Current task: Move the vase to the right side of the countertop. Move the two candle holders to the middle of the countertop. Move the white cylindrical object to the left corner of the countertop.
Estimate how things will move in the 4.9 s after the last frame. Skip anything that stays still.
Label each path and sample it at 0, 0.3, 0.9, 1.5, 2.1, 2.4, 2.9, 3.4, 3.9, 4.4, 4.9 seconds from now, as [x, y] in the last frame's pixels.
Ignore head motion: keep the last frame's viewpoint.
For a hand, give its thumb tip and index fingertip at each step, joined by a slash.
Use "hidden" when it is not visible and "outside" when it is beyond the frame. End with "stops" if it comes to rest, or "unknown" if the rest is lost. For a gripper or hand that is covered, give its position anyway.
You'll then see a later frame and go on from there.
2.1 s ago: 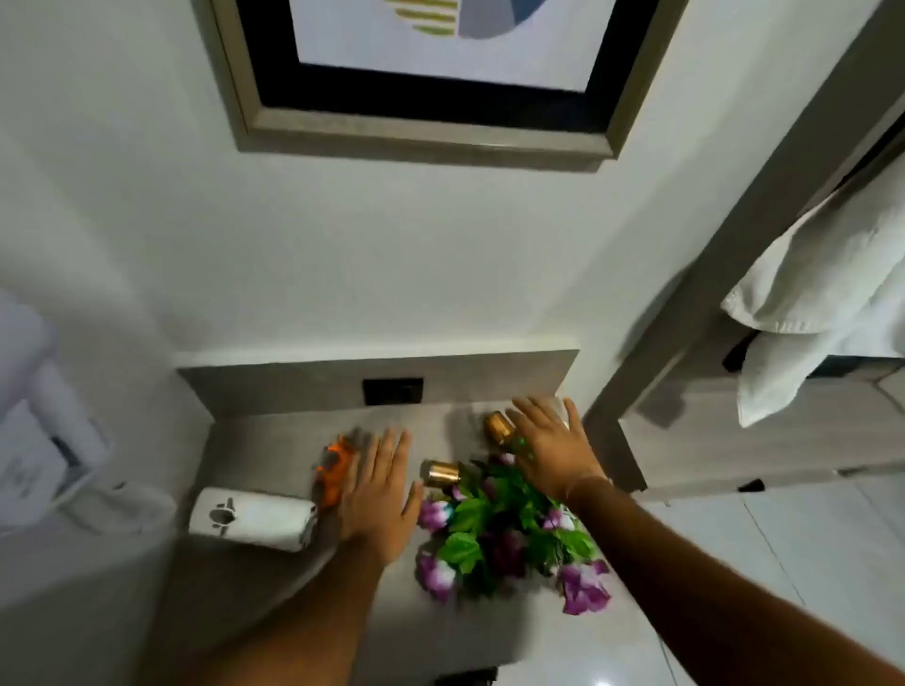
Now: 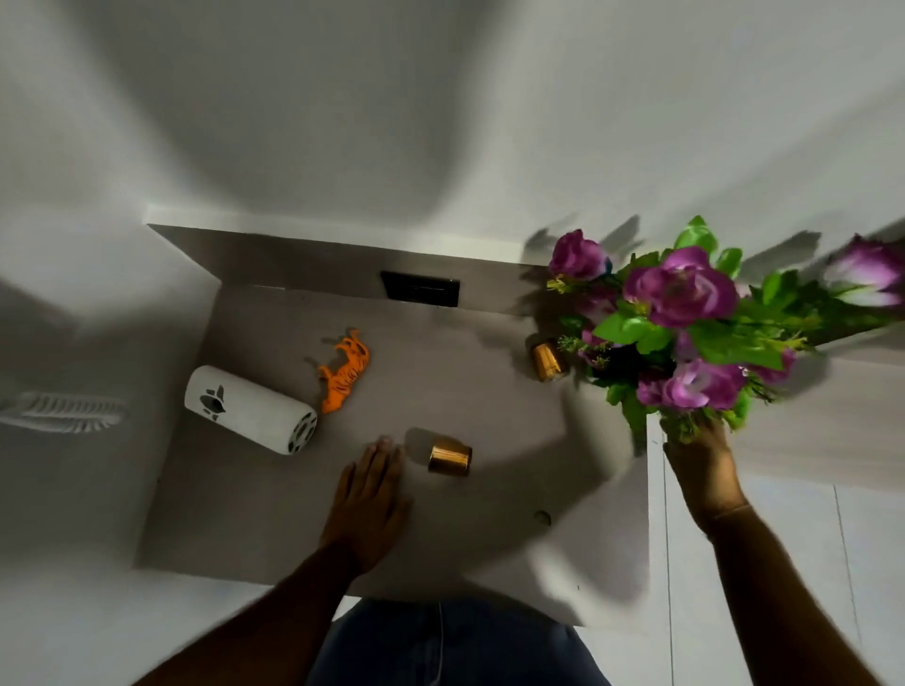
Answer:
gold candle holder: [450, 458] [450, 458] [418, 404] [415, 345] stops
gold candle holder: [547, 359] [547, 359] [547, 359] [518, 359] [488, 359] [465, 349] stops
white cylinder with black logo: [250, 410] [250, 410] [250, 410] [250, 410] [250, 410] [250, 410] [240, 408] [240, 355] [235, 310] [216, 282] [212, 288]
left hand: [404, 493]/[392, 442] [406, 495]/[396, 448] [400, 496]/[396, 448] [389, 484]/[380, 440] [391, 478]/[380, 432] [391, 477]/[378, 430] [365, 519]/[359, 502] [300, 497]/[302, 458] [243, 454]/[234, 417] [248, 452]/[235, 415] [251, 459]/[235, 416]
right hand: [671, 442]/[672, 439] [645, 476]/[660, 460] [417, 417]/[424, 402] [488, 380]/[508, 345] [477, 373]/[490, 353] [451, 369]/[462, 325] [248, 433]/[262, 384] [211, 398]/[246, 341] [203, 348]/[235, 293] [194, 322]/[227, 273] [333, 361]/[366, 360]

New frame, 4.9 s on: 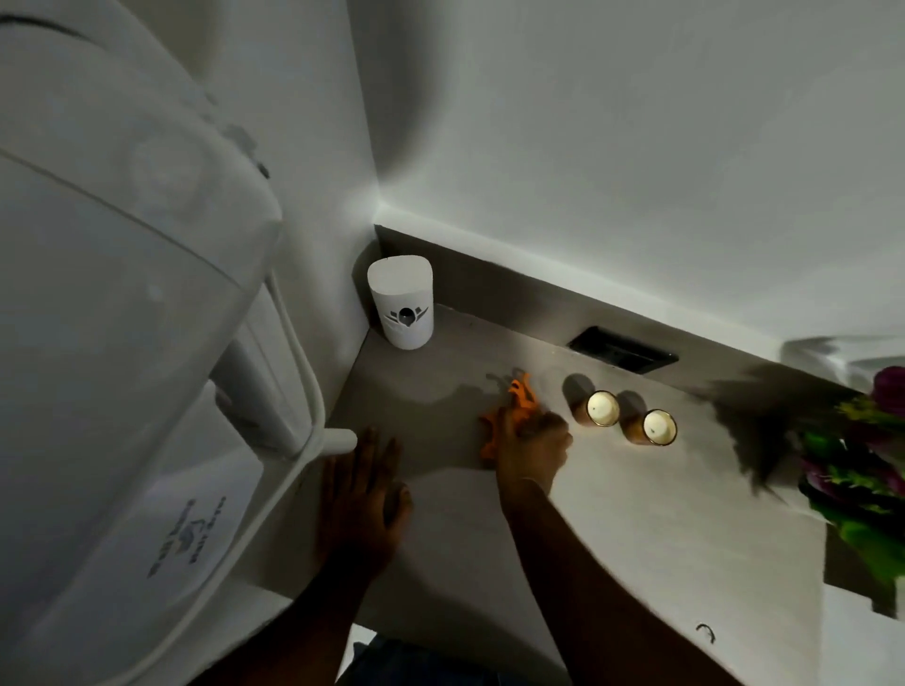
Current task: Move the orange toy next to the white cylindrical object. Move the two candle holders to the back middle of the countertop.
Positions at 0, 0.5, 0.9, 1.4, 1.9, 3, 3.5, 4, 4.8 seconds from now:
gold candle holder: [597, 409] [597, 409] [597, 409] [597, 409] [597, 409] [597, 409] [597, 409] [562, 374] [556, 356]
white cylinder with black logo: [403, 301] [403, 301] [403, 301] [397, 290] [395, 282] [385, 289] stops
orange toy tiger: [512, 413] [509, 354] [506, 363] [502, 375] [502, 375] [451, 348] stops
left hand: [397, 492]/[390, 440] [398, 489]/[388, 438] [400, 485]/[391, 437] [402, 483]/[393, 424] [403, 479]/[392, 422] [396, 475]/[393, 421] [397, 477]/[392, 431] [475, 481]/[483, 429] [480, 478]/[479, 428]
right hand: [511, 408]/[541, 413] [499, 355]/[515, 344] [444, 358]/[474, 341] [382, 320]/[421, 290] [376, 319]/[427, 290] [445, 342]/[457, 346] [546, 415]/[545, 428] [546, 376]/[569, 367] [620, 431]/[658, 447]

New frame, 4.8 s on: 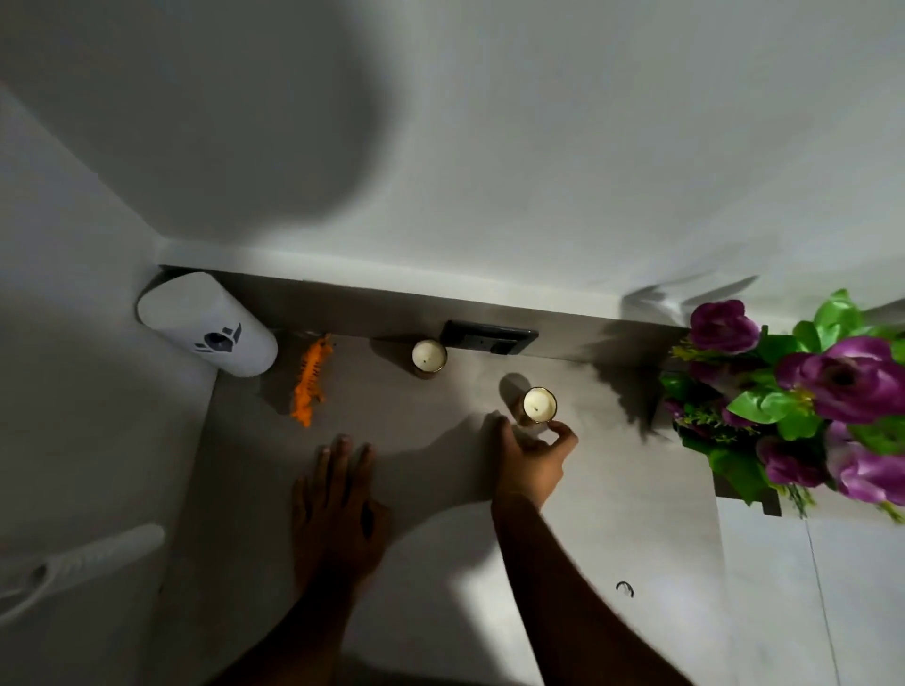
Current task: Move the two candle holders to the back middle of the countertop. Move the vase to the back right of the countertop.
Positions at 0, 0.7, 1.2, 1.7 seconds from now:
vase of purple flowers: [778, 403] [778, 403] [776, 397] [757, 404]
gold candle holder: [536, 407] [532, 370] stops
left hand: [373, 507]/[365, 453] [371, 509]/[364, 453] [455, 509]/[427, 460] [464, 509]/[429, 459]
right hand: [503, 419]/[543, 424] [509, 387]/[542, 373] [662, 420]/[699, 439] [690, 437]/[695, 438]

